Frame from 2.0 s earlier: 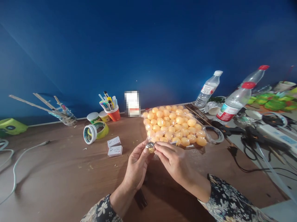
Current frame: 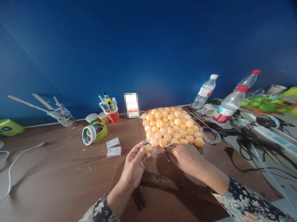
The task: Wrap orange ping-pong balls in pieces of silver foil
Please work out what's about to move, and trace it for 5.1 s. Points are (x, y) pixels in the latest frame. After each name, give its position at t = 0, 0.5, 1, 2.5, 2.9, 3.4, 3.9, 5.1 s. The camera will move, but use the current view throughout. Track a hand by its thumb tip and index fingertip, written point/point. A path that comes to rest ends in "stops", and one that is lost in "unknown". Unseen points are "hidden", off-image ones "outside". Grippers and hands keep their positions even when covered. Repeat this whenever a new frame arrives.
orange ping-pong ball partly covered in silver: (148, 148) (148, 149) (154, 154) (157, 184) (160, 180) (157, 174) (155, 162) (153, 151)
left hand: (144, 148)/(145, 142) (145, 148)/(146, 144) (151, 153)/(152, 148) (152, 180)/(163, 176) (154, 178)/(164, 173) (152, 171)/(161, 164) (150, 159)/(156, 154) (152, 154)/(151, 144)
right hand: (172, 153)/(173, 156) (173, 152)/(173, 157) (164, 150)/(168, 152) (160, 142)/(159, 146) (174, 156)/(178, 162) (173, 154)/(175, 162) (174, 153)/(173, 155) (158, 152)/(160, 153)

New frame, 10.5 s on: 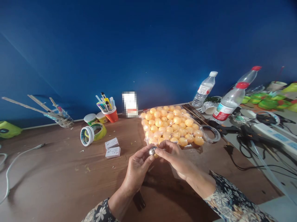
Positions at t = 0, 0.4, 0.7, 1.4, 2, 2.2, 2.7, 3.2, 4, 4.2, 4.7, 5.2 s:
orange ping-pong ball partly covered in silver: (153, 152) (154, 151) (154, 152) (147, 148) (148, 149) (148, 149) (149, 149) (151, 151) stops
left hand: (154, 156)/(153, 145) (153, 155)/(152, 144) (151, 154)/(152, 146) (141, 147)/(146, 143) (142, 148)/(147, 143) (142, 147)/(146, 143) (145, 149)/(146, 141) (150, 154)/(150, 142) (152, 155)/(150, 143) stops
right hand: (155, 150)/(159, 151) (157, 147)/(161, 152) (161, 143)/(161, 149) (179, 152)/(178, 158) (175, 151)/(174, 156) (176, 152)/(175, 157) (164, 153)/(167, 157) (157, 152)/(158, 152) (155, 153)/(158, 154) stops

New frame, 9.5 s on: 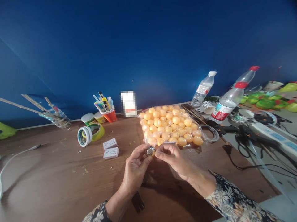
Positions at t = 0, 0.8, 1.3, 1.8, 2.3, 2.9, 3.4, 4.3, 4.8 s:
orange ping-pong ball partly covered in silver: (151, 152) (151, 151) (151, 152) (146, 150) (147, 152) (154, 157) stops
left hand: (152, 157)/(148, 146) (151, 154)/(149, 144) (154, 158)/(150, 147) (143, 149)/(144, 141) (143, 150)/(146, 143) (149, 157)/(153, 148) stops
right hand: (154, 153)/(158, 156) (156, 149)/(157, 151) (155, 153)/(153, 154) (173, 150)/(171, 156) (170, 153)/(171, 160) (160, 149)/(159, 152) (157, 151)/(154, 152) (156, 148)/(158, 152) (157, 151)/(156, 149)

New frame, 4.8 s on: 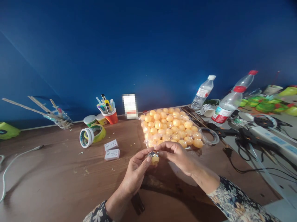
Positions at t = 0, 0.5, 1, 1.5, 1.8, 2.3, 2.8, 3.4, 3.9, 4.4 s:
right hand: (157, 153)/(157, 151) (158, 153)/(159, 152) (157, 157)/(159, 156) (156, 156)/(159, 156) (156, 157)/(159, 157) (156, 157)/(159, 157) stops

